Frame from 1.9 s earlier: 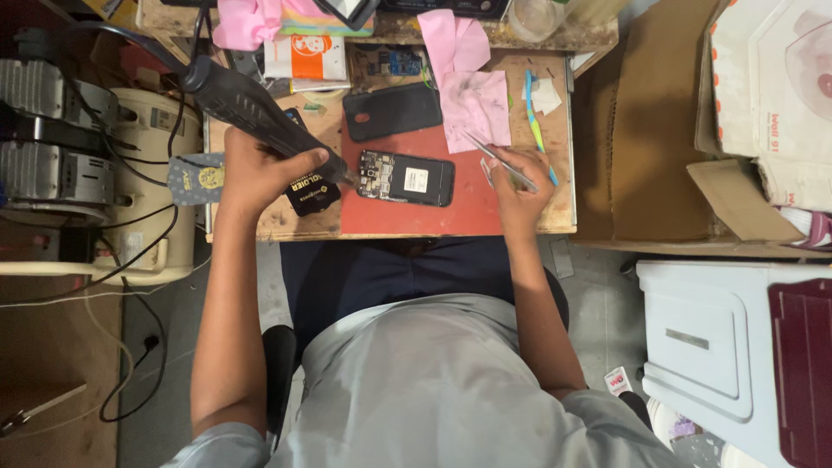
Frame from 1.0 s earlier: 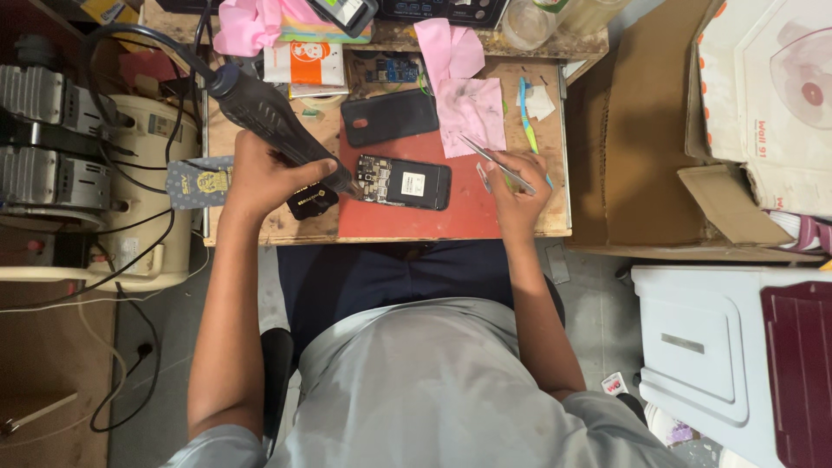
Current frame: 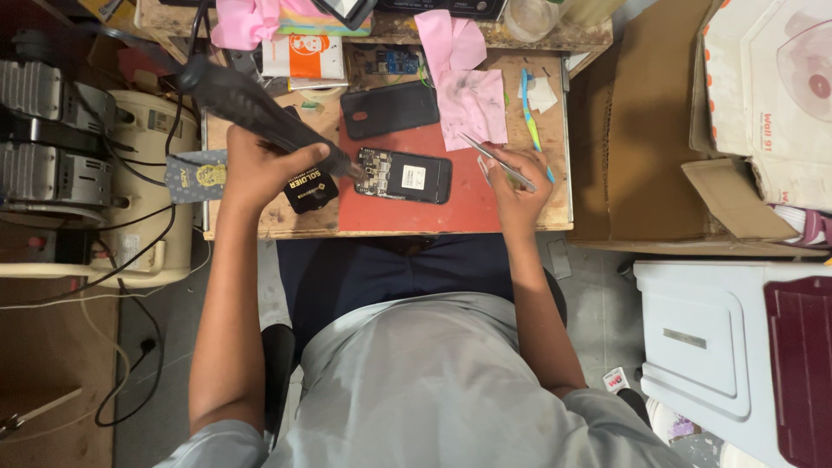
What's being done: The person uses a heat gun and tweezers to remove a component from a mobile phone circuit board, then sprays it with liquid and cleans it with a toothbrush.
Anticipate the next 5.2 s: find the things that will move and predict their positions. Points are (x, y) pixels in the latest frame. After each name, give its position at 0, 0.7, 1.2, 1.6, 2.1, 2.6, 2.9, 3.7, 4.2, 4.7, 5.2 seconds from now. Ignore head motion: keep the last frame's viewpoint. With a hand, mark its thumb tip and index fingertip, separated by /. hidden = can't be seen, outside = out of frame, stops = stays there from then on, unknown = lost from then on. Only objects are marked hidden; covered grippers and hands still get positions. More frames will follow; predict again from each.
black heat gun: (260, 114) (257, 117) (267, 118) (282, 123) (286, 125) (286, 124) (281, 123) (269, 120) (275, 120) (272, 120) (266, 117)
metal tweezers: (498, 161) (500, 162) (492, 166) (454, 179) (436, 174) (434, 173) (446, 180) (433, 185) (431, 175) stops
left hand: (321, 150)/(308, 140) (315, 136)/(299, 122) (324, 139)/(309, 131) (340, 141)/(321, 132) (341, 141)/(324, 134) (341, 141)/(324, 134) (340, 146)/(320, 133) (328, 149)/(317, 140) (334, 142)/(318, 135) (331, 140)/(314, 135) (328, 137)/(312, 131)
right hand: (491, 163)/(496, 152) (492, 165)/(497, 155) (481, 168)/(486, 158) (448, 182)/(453, 172) (430, 177)/(434, 167) (428, 177)/(432, 165) (439, 183)/(441, 172) (428, 191)/(429, 180) (426, 181)/(428, 168) (424, 177)/(426, 168) (423, 174)/(425, 165)

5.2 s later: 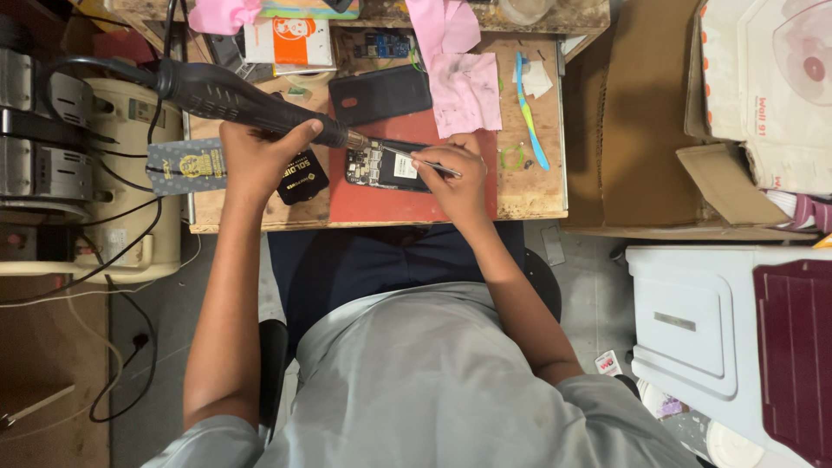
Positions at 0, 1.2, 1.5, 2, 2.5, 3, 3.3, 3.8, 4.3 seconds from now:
black heat gun: (251, 105) (261, 111) (264, 113) (254, 112) (237, 110) (221, 108) (219, 103) (215, 108) (248, 119)
metal tweezers: (420, 160) (443, 158) (444, 159) (445, 158) (446, 159) (449, 157) (462, 151) stops
left hand: (317, 126)/(299, 120) (323, 131)/(308, 125) (327, 134)/(308, 125) (317, 130)/(301, 124) (305, 126)/(290, 117) (293, 127)/(280, 117) (288, 128)/(278, 118) (287, 133)/(275, 117) (314, 142)/(297, 123)
right hand: (415, 163)/(417, 154) (437, 162)/(439, 153) (436, 162)/(439, 153) (438, 160)/(442, 150) (438, 161)/(442, 152) (442, 161)/(447, 151) (457, 154)/(461, 143) stops

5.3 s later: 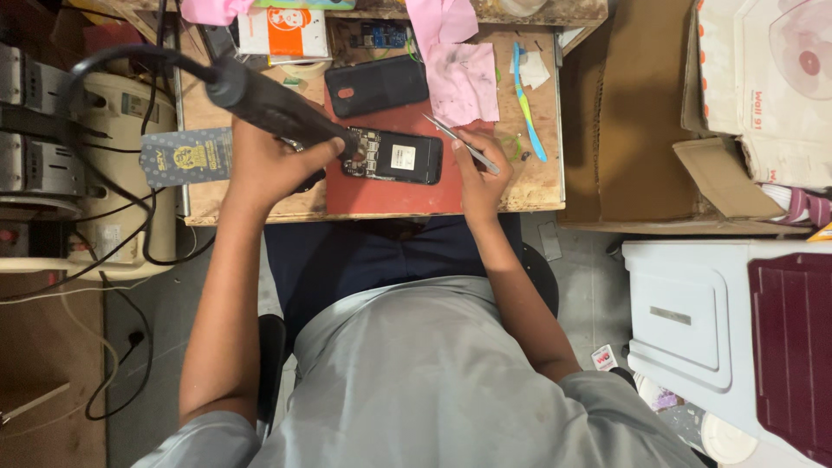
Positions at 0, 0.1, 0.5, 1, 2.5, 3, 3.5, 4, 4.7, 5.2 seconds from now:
black heat gun: (281, 113) (268, 113) (251, 107) (244, 108) (231, 99) (228, 105) (224, 96) stops
left hand: (335, 146)/(318, 125) (331, 140)/(315, 111) (317, 137)/(305, 110) (313, 134)/(300, 105) (299, 130)/(280, 104) stops

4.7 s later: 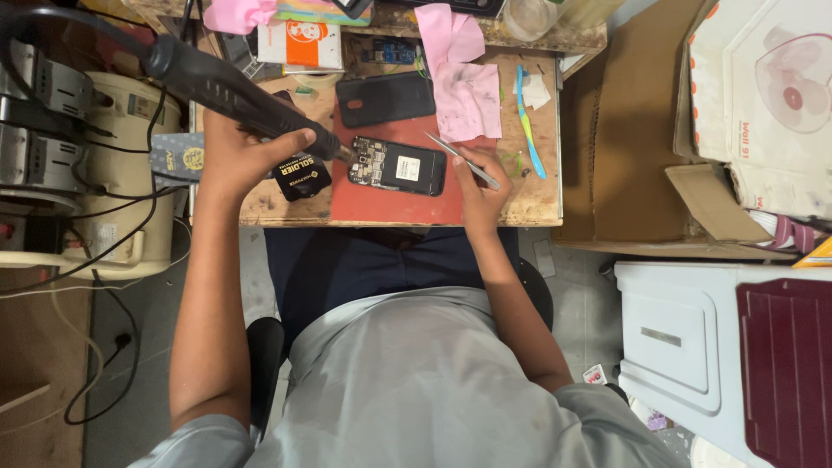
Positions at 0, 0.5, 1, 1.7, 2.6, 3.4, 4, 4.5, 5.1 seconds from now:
black heat gun: (242, 101) (242, 104) (244, 104) (241, 103) (209, 97) (207, 99) (174, 89) (177, 89) (166, 90)
metal tweezers: (463, 159) (463, 159) (463, 158) (465, 157) (489, 170) (419, 103) (441, 119) hidden hidden
opened black mobile phone: (398, 166) (398, 166) (398, 166) (398, 166) (425, 163) (483, 114) stops
small blue circuit board: (395, 52) (395, 52) (395, 52) (395, 52) (395, 52) (395, 52) (395, 52) (393, 72) (390, 95)
left hand: (308, 137)/(291, 117) (309, 134)/(291, 112) (309, 138)/(292, 119) (307, 131)/(291, 110) (281, 118)/(262, 104) (279, 121)/(258, 104) (252, 107)/(231, 87) (254, 107)/(229, 88) (249, 105)/(220, 86)
right hand: (458, 160)/(461, 151) (457, 160)/(461, 151) (458, 160)/(462, 150) (461, 159)/(465, 149) (442, 199)/(481, 179) (408, 133)/(416, 123) (470, 145)/(445, 130) (383, 64)/(385, 54) (402, 83)/(400, 83)

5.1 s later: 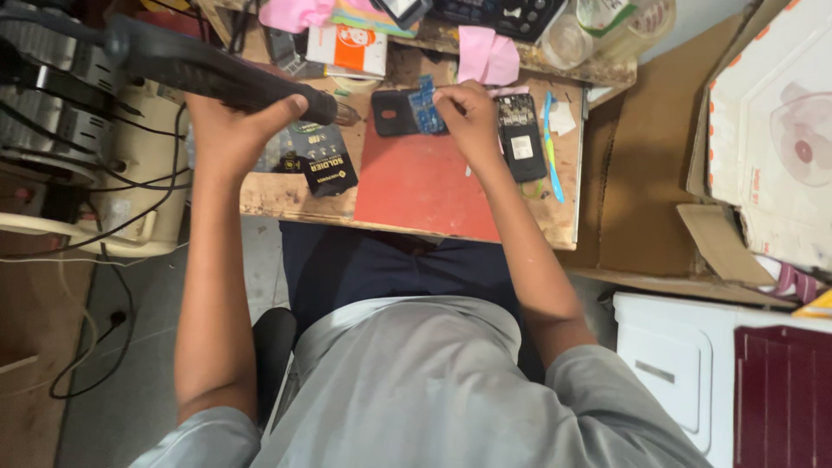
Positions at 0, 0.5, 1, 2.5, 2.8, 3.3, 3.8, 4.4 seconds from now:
black heat gun: (224, 78) (256, 86) (266, 88) (273, 97) (269, 95) (312, 114) (317, 115) (324, 118)
metal tweezers: hidden (480, 117) (480, 137) (472, 163) (471, 161) (515, 175) (490, 186) (476, 190)
small blue circuit board: (425, 105) (413, 173) (413, 173) (418, 172) stops
left hand: (298, 101)/(273, 80) (324, 120)/(309, 98) (329, 122)/(319, 102) (331, 129)/(324, 109) (331, 129)/(324, 107) (367, 148)/(360, 127) (370, 150)/(364, 129) (373, 152)/(364, 130)
right hand: (438, 95)/(436, 95) (445, 171)/(445, 167) (475, 167)/(480, 138) (428, 193)/(449, 176) (437, 193)/(453, 177) (559, 184)/(526, 142) (480, 187)/(482, 179) (469, 196)/(474, 187)

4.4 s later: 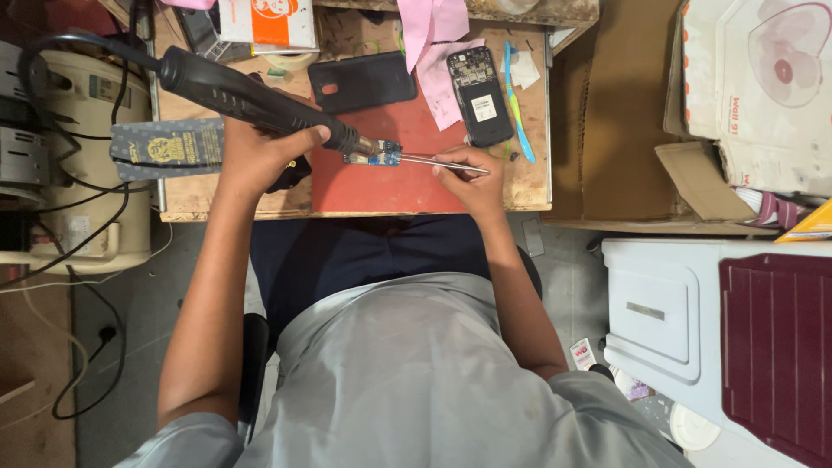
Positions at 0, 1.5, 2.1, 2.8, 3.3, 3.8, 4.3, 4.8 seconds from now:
black heat gun: (260, 104) (274, 111) (312, 122) (277, 104) (275, 104) (292, 113) stops
left hand: (322, 135)/(308, 112) (334, 139)/(321, 119) (368, 152)/(355, 130) (339, 132)/(321, 111) (339, 131)/(319, 110) (353, 141)/(342, 124) stops

